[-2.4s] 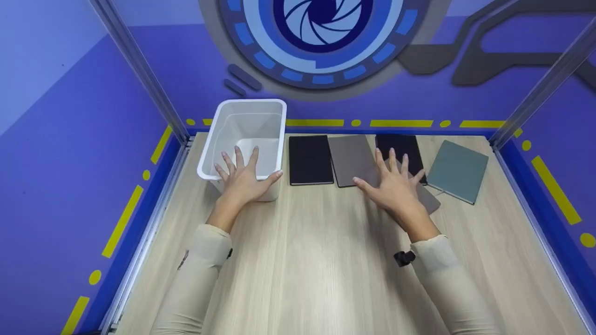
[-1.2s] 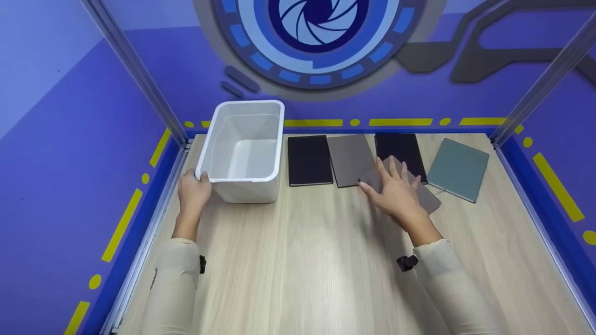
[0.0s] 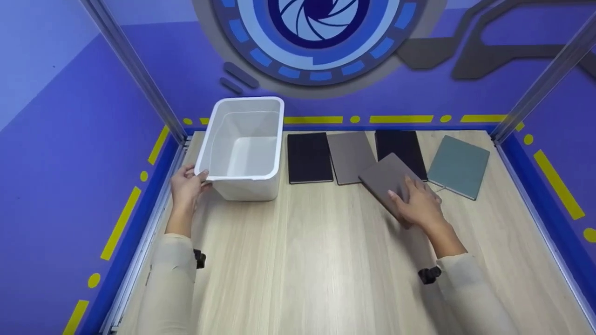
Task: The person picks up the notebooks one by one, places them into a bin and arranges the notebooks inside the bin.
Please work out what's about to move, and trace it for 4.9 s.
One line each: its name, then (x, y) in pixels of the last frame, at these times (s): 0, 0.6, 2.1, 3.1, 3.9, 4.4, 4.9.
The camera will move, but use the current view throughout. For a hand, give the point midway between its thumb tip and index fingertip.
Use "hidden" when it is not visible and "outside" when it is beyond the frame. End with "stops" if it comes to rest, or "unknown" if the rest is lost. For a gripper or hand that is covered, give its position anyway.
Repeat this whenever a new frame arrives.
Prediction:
right hand: (400, 187) (427, 192) (433, 204) (438, 196) (431, 199) (432, 197) (432, 193)

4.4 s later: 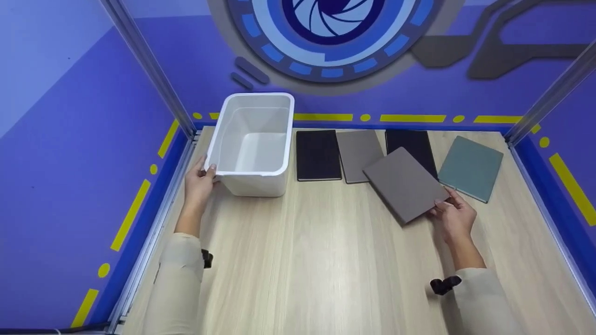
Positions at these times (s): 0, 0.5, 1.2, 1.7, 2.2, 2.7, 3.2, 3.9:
gray-brown notebook: (404, 185) (405, 180) (412, 175) (412, 175) (411, 174) (405, 174) (400, 171) (396, 168)
right hand: (443, 198) (443, 195) (447, 193) (447, 193) (446, 192) (441, 192) (437, 188) (431, 186)

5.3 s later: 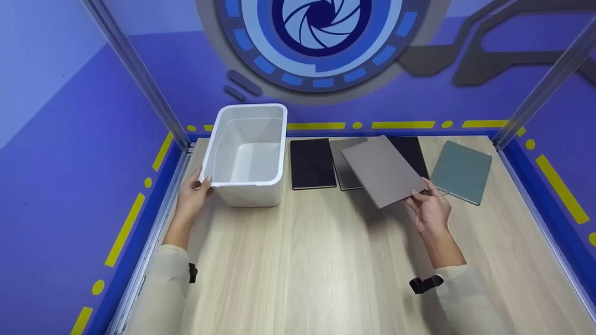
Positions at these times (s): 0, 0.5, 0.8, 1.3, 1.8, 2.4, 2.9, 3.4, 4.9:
gray-brown notebook: (384, 171) (377, 168) (370, 167) (356, 164) (340, 156) (322, 149) (311, 147) (304, 148) (266, 148)
right hand: (418, 187) (413, 185) (406, 183) (391, 179) (375, 171) (356, 164) (347, 163) (340, 162) (297, 160)

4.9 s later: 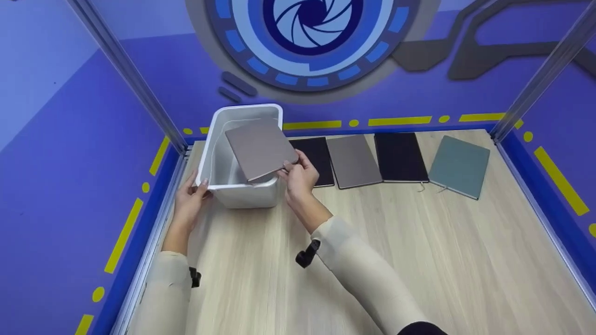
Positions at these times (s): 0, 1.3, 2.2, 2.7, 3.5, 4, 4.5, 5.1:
gray-brown notebook: (262, 149) (244, 147) (245, 150) (255, 167) stops
right hand: (293, 160) (273, 155) (272, 155) (264, 160) (278, 155) (307, 153) (334, 156) (366, 159)

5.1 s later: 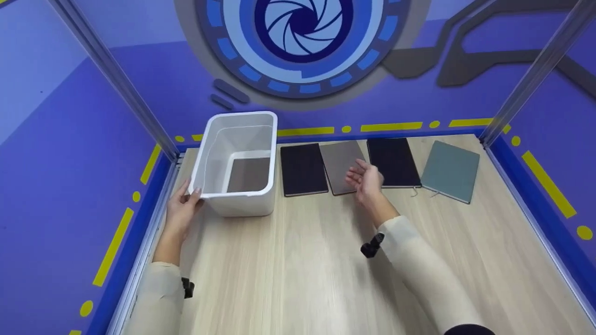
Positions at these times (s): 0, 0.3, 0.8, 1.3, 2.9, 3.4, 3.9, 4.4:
right hand: (359, 165) (379, 169) (419, 182) (455, 197) unknown

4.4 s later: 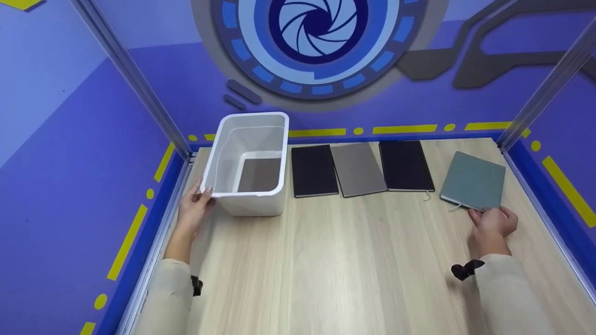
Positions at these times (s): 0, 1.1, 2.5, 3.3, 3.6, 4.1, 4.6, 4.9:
green notebook: (473, 181) (474, 183) (476, 183) (475, 179) (472, 175) (462, 169) (452, 165) (446, 167)
right hand: (496, 212) (502, 211) (505, 209) (499, 205) (497, 202) (488, 194) (479, 191) (472, 190)

